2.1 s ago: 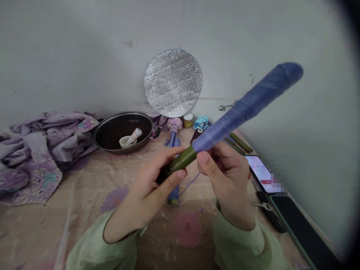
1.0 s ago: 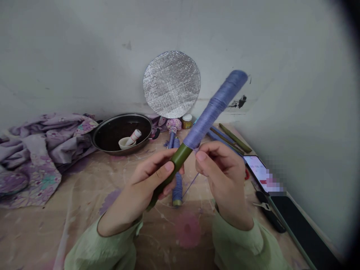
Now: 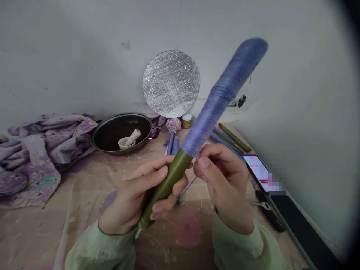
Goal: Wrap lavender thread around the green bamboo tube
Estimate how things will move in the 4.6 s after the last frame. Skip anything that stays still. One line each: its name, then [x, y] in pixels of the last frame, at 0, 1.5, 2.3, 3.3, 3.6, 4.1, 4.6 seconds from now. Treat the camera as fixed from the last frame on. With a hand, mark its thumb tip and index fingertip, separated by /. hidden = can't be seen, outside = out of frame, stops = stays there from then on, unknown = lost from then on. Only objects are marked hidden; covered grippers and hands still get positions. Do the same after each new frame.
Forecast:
green bamboo tube partly wrapped in lavender thread: [199, 133] hidden [203, 126] [200, 135] [200, 137] [213, 138] [217, 133]
right hand: [195, 157]/[198, 163] [188, 158]/[186, 152] [191, 156]/[195, 162] [191, 160]/[198, 165] [192, 158]/[199, 166] [195, 168]/[190, 156] [190, 157]/[191, 160]

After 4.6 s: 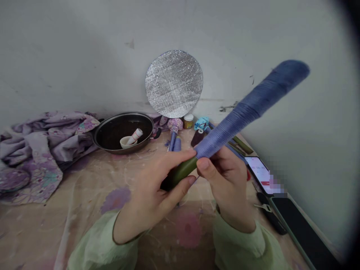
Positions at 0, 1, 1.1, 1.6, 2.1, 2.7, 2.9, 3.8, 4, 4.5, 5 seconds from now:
green bamboo tube partly wrapped in lavender thread: [222, 133] [204, 126] [204, 127] [205, 138] [210, 137] [219, 131] [217, 130] [204, 130] [203, 134] [201, 141] [201, 144]
strand of lavender thread: [196, 178] [195, 183] [196, 183] [195, 183] [190, 188] [192, 183] [190, 181] [196, 183] [196, 182] [194, 183] [193, 184]
left hand: [190, 182]/[194, 152] [185, 174]/[184, 145] [184, 173]/[183, 145] [179, 176]/[189, 149] [178, 174]/[195, 153] [185, 176]/[184, 141] [185, 178]/[196, 150] [184, 171]/[184, 145] [184, 172]/[188, 147] [180, 169]/[189, 148] [176, 167]/[191, 150]
right hand: [194, 157]/[195, 160] [202, 159]/[206, 166] [202, 159]/[207, 165] [201, 160]/[205, 169] [201, 163]/[201, 164] [188, 157]/[191, 160] [189, 156]/[191, 157] [197, 157]/[200, 165] [196, 157]/[199, 165] [194, 158]/[198, 165] [194, 158]/[192, 153]

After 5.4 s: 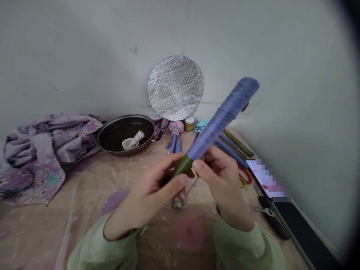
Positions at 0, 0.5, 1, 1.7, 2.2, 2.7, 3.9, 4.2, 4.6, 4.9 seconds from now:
green bamboo tube partly wrapped in lavender thread: [206, 138] [208, 137] [197, 132] [204, 138] [207, 136] [200, 142] [208, 138] [200, 141] [193, 137] [193, 138]
left hand: [188, 175]/[194, 157] [191, 181]/[192, 150] [185, 172]/[183, 145] [184, 176]/[185, 153] [185, 179]/[185, 155] [184, 173]/[188, 151] [189, 164]/[195, 170] [185, 161]/[184, 181] [177, 157]/[180, 181] [180, 157]/[181, 182]
right hand: [189, 160]/[193, 166] [193, 162]/[192, 157] [198, 159]/[199, 163] [197, 159]/[198, 164] [198, 160]/[200, 164] [198, 159]/[201, 166] [189, 161]/[190, 159] [180, 167]/[184, 160] [181, 171]/[186, 174] [186, 169]/[192, 176]

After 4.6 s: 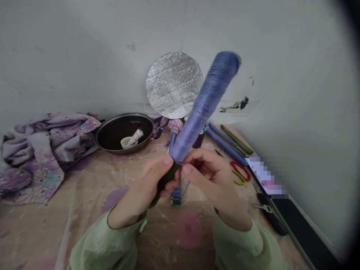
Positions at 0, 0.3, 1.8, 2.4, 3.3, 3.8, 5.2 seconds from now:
green bamboo tube partly wrapped in lavender thread: [190, 133] [189, 134] [199, 135] [188, 137] [186, 137] [185, 142] [189, 139]
left hand: [173, 154]/[177, 178] [176, 154]/[178, 180] [181, 155]/[183, 176] [178, 149]/[178, 180] [178, 158]/[175, 181] [172, 159]/[168, 189] [184, 158]/[186, 167]
right hand: [178, 168]/[182, 171] [182, 166]/[188, 173] [178, 162]/[183, 157] [177, 164]/[178, 163] [183, 166]/[190, 174] [178, 169]/[186, 175] [182, 163]/[180, 154]

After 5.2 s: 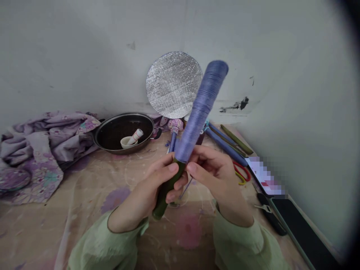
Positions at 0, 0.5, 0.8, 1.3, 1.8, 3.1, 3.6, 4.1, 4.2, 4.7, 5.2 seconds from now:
green bamboo tube partly wrapped in lavender thread: [188, 140] [190, 138] [184, 143] [182, 148] [187, 155] [182, 139] [182, 139] [182, 143] [181, 143] [189, 149] [188, 136]
left hand: [182, 160]/[185, 168] [180, 158]/[184, 173] [174, 155]/[177, 182] [171, 156]/[173, 187] [184, 198]/[171, 208] [179, 154]/[178, 175] [180, 155]/[177, 176] [180, 158]/[173, 183] [179, 158]/[171, 185] [174, 164]/[180, 190] [178, 155]/[177, 174]
right hand: [181, 165]/[179, 156] [186, 162]/[190, 143] [182, 165]/[186, 147] [180, 165]/[172, 159] [178, 174]/[183, 189] [182, 160]/[186, 166] [182, 160]/[188, 167] [177, 164]/[183, 169] [176, 165]/[182, 167] [175, 170]/[179, 174] [171, 168]/[174, 158]

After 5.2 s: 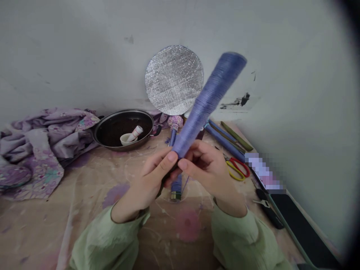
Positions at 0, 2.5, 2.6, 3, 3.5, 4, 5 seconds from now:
green bamboo tube partly wrapped in lavender thread: [190, 130] [139, 140] [151, 141] [163, 136] [178, 134] [177, 142] [185, 149]
strand of lavender thread: [187, 181] [135, 242] [141, 233] [141, 208] [156, 202] [185, 191] [190, 192]
left hand: [181, 149]/[180, 169] [130, 168]/[149, 179] [142, 164]/[155, 180] [153, 156]/[154, 175] [170, 156]/[171, 168] [178, 160]/[178, 154] [176, 160]/[185, 161]

